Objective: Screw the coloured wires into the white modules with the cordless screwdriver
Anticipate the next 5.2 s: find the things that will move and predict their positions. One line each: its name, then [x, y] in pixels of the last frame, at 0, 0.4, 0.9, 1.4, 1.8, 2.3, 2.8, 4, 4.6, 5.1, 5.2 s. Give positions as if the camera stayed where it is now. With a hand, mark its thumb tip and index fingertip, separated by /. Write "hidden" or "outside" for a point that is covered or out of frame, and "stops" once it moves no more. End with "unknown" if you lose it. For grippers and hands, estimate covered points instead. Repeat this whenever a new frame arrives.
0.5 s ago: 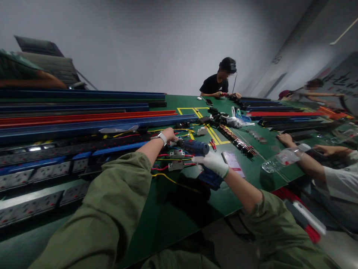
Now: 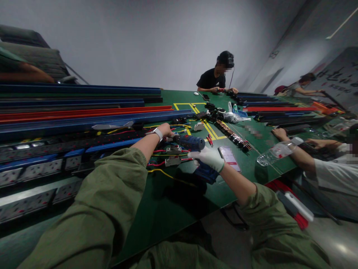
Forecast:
blue cordless screwdriver: [199, 152] [198, 151] [198, 152] [198, 152] [198, 153] [198, 152] [198, 152] [199, 152] [199, 152] [208, 154] [214, 153]
right hand: [188, 155]/[187, 151] [188, 154]/[187, 148] [189, 154]/[188, 150] [188, 155]/[187, 149] [188, 155]/[188, 150] [188, 155]/[188, 150] [188, 154]/[188, 150] [189, 155]/[188, 150] [189, 155]/[187, 150] [196, 155]/[195, 151] [202, 154]/[201, 151]

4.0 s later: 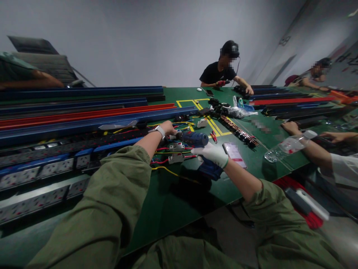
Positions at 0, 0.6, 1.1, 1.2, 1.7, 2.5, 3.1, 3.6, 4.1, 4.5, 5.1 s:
blue cordless screwdriver: [201, 149] [202, 148] [211, 150] [217, 149] [237, 112] [233, 115] [230, 116] stops
short red wire: [214, 137] [214, 137] [214, 137] [214, 137] [214, 137] [214, 137] [214, 137] [200, 136] [188, 135] [186, 136] [189, 138]
left hand: [180, 135]/[175, 133] [180, 134]/[175, 134] [180, 134]/[175, 134] [180, 133]/[175, 134] [179, 133]/[177, 133] [178, 132]/[176, 133] [177, 133]/[181, 129] [180, 138]/[182, 131] stops
right hand: [192, 151]/[191, 147] [192, 151]/[190, 147] [199, 151]/[198, 148] [205, 150]/[204, 148] [228, 115]/[230, 113] unknown

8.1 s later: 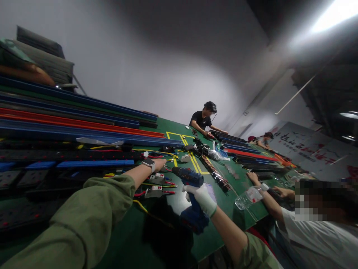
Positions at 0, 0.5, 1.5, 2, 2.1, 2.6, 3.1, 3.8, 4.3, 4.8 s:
right hand: [185, 188]/[185, 191] [184, 188]/[187, 189] [182, 189]/[183, 192] [184, 184]/[182, 187] [182, 185]/[181, 190] [181, 192]/[180, 197] [180, 192]/[180, 196] [181, 191]/[181, 191] [181, 190]/[185, 194] [182, 191]/[185, 193]

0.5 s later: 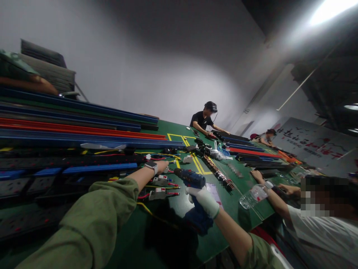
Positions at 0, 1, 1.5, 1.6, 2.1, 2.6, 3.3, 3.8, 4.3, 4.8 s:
right hand: [187, 188]/[190, 190] [185, 190]/[187, 193] [187, 185]/[186, 188] [185, 186]/[185, 191] [185, 193]/[184, 197] [183, 193]/[184, 197] [185, 191]/[185, 192] [184, 191]/[188, 195] stops

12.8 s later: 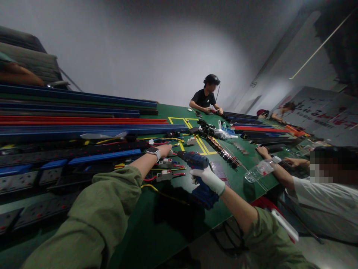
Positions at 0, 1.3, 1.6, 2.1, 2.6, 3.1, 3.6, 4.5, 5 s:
right hand: [190, 171]/[193, 172] [190, 171]/[190, 172] [189, 172]/[188, 170] [190, 172]/[192, 171] [190, 172]/[192, 172] [190, 172]/[188, 167] [190, 172]/[187, 165] [190, 173]/[190, 172] [191, 172]/[190, 174]

